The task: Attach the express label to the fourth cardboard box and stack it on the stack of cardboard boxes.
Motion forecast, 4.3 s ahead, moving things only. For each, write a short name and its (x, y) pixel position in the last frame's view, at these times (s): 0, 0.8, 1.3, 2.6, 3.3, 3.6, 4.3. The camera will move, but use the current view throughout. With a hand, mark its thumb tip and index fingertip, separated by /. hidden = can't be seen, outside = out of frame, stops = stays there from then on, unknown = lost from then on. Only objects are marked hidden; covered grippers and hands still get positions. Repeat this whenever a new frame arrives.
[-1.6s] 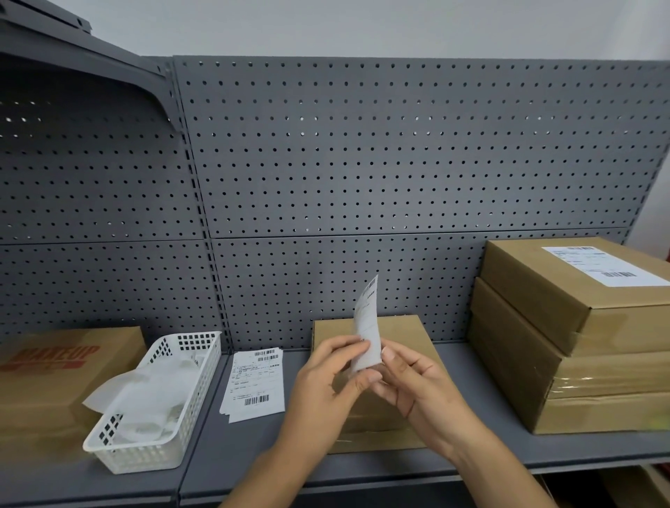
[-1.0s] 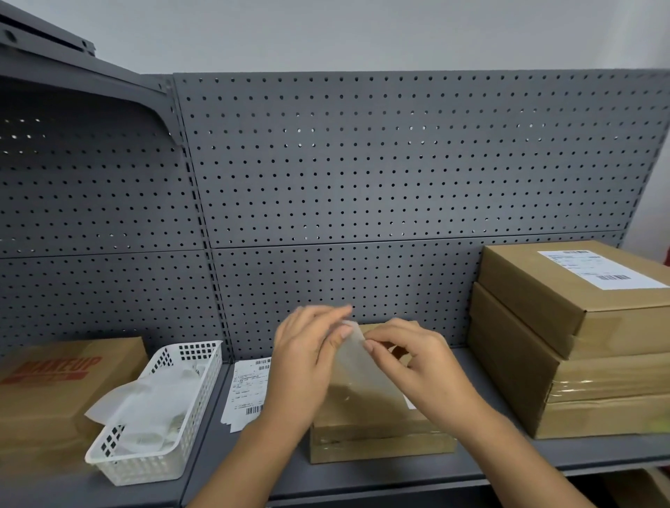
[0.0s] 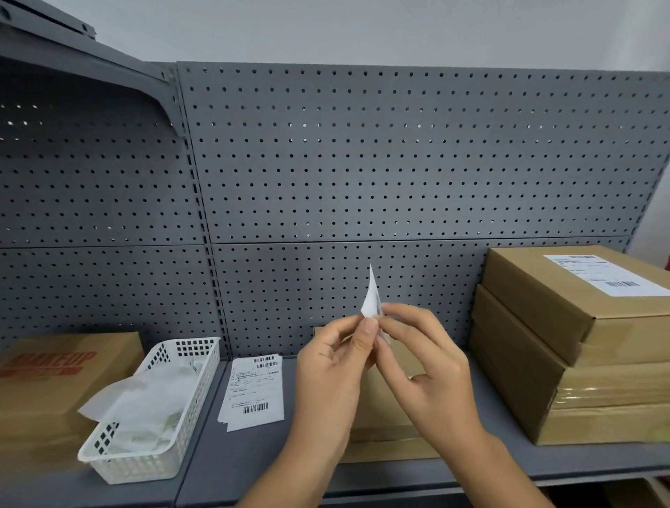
white express label: (372, 301) (377, 308) (382, 309) (363, 320) (358, 335) (357, 336) (362, 340)
left hand: (368, 324)/(379, 322) (368, 322)/(394, 327) (371, 323)/(397, 329) (368, 335)/(383, 337) (373, 339)/(388, 343) (373, 341)/(384, 341) (374, 353)/(392, 354)
right hand: (382, 338)/(377, 322) (394, 343)/(389, 331) (397, 347)/(393, 334) (387, 343)/(381, 338) (385, 342)/(378, 345) (387, 338)/(376, 343) (382, 349)/(380, 359)

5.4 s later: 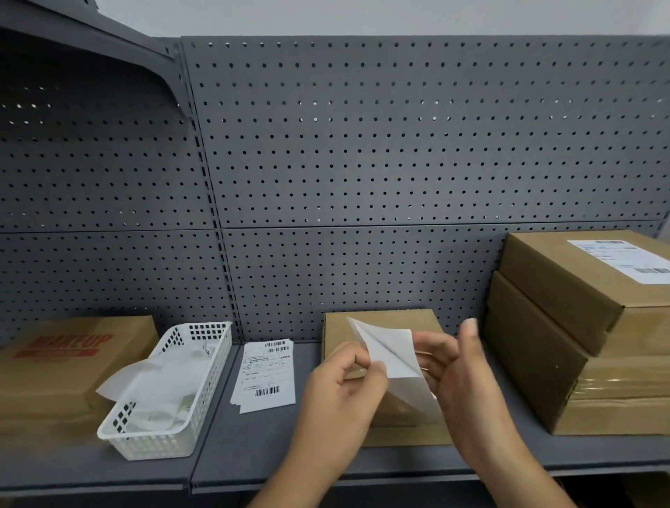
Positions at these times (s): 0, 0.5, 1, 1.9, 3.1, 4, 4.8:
white express label: (403, 361) (417, 334) (400, 321) (380, 330) (350, 359) (357, 379) (394, 332)
translucent label backing paper: (383, 356) (373, 357) (288, 390) (174, 372) (161, 390) stops
left hand: (379, 363)/(379, 386) (346, 371)/(358, 374) (238, 356)/(261, 352) (173, 406)/(195, 404) (321, 346)/(342, 349) (328, 369)/(341, 363) (372, 334)/(373, 318)
right hand: (468, 319)/(404, 339) (435, 333)/(423, 338) (434, 318)/(424, 312) (409, 322)/(398, 329) (390, 386)/(373, 375) (392, 374)/(407, 344) (416, 338)/(413, 306)

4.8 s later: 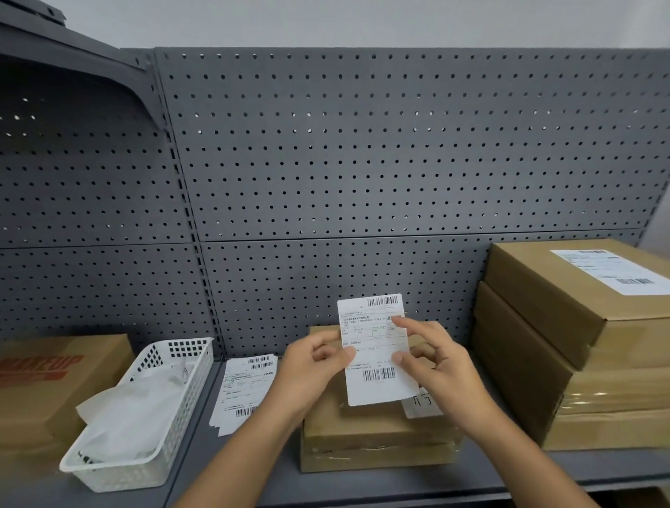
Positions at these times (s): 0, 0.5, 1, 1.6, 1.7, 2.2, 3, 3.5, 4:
white express label: (376, 349) (370, 355) (368, 356) (369, 359) (369, 359) (369, 359) (367, 363) stops
left hand: (353, 351)/(354, 334) (350, 355)/(354, 343) (354, 387)/(351, 350) (359, 390)/(343, 335) (360, 377)/(347, 336) (358, 375)/(346, 345) (357, 367)/(348, 342) (352, 359)/(343, 336) (348, 357)/(342, 335)
right hand: (399, 354)/(395, 321) (393, 365)/(390, 318) (384, 382)/(382, 330) (384, 382)/(384, 329) (377, 383)/(384, 327) (381, 369)/(394, 314) (386, 361)/(396, 319) (375, 359)/(391, 322) (383, 352)/(392, 322)

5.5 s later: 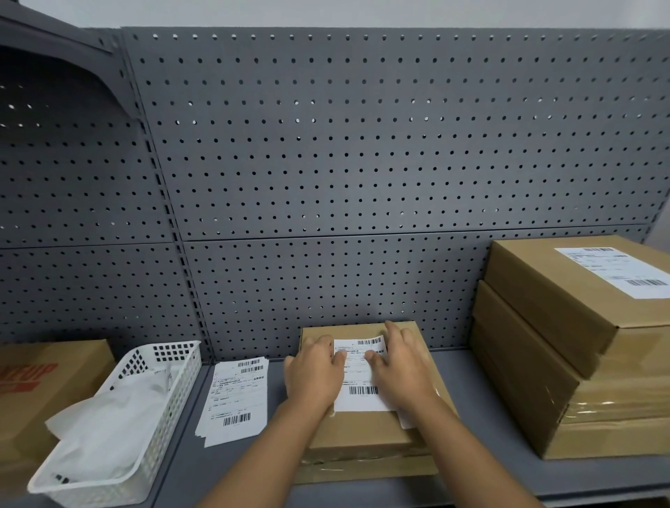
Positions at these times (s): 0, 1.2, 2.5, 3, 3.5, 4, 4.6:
white express label: (360, 374) (358, 376) (360, 372) (659, 214) stops
plain cardboard box with handwritten sticker: (366, 405) (366, 405) (366, 405) (369, 408) (369, 409) (381, 339) (546, 244)
left hand: (342, 346)/(334, 342) (340, 330)/(316, 326) (362, 399)/(359, 367) (307, 398)/(297, 366) (307, 409)/(303, 388) (299, 338)/(317, 336) (483, 237)/(443, 219)
right hand: (369, 346)/(387, 318) (378, 329)/(388, 335) (378, 381)/(367, 367) (441, 385)/(445, 367) (439, 403)/(426, 406) (471, 327)/(450, 333) outside/(666, 231)

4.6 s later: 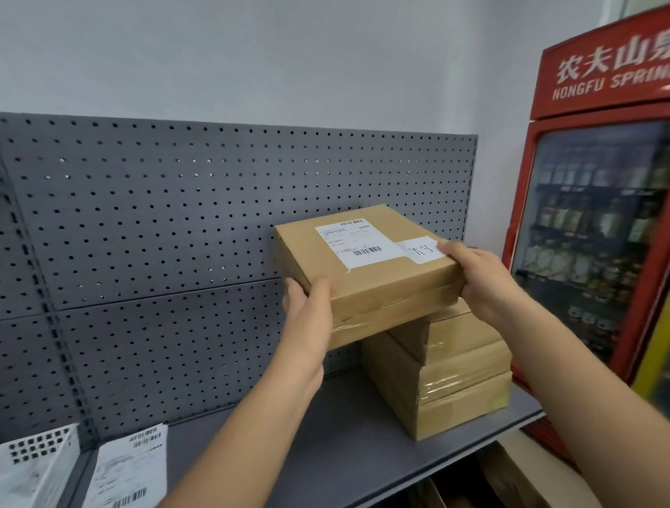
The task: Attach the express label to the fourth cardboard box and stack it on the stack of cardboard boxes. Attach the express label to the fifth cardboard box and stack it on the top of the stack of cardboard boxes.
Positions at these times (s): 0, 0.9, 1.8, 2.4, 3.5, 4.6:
plain cardboard box with handwritten sticker: (368, 272) (439, 274) stops
left hand: (325, 272)/(306, 262) (434, 254)/(399, 257) (405, 275)/(384, 266) (343, 375)/(335, 343) outside outside
right hand: (439, 243)/(435, 257) (510, 241)/(506, 253) (535, 265)/(540, 246) (414, 347)/(414, 351) outside outside

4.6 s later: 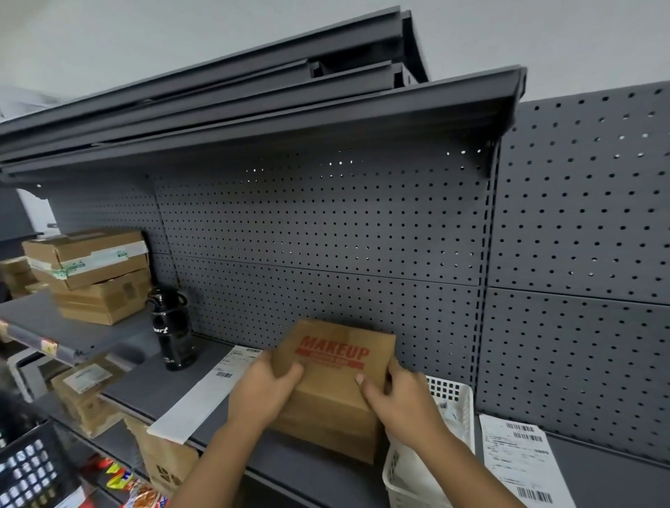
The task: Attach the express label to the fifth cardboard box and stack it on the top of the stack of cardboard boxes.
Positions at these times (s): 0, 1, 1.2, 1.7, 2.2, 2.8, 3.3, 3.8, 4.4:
cardboard box printed MAKEUP: (330, 385) outside outside outside outside stops
white express label: (526, 466) (526, 466) (526, 466) (526, 466) (526, 466) (532, 473) outside outside (566, 456)
left hand: (302, 360)/(287, 359) outside/(631, 416) outside outside (630, 498)/(609, 477) outside outside outside (593, 481)/(575, 436)
right hand: (357, 372)/(371, 371) outside outside outside outside outside outside outside outside

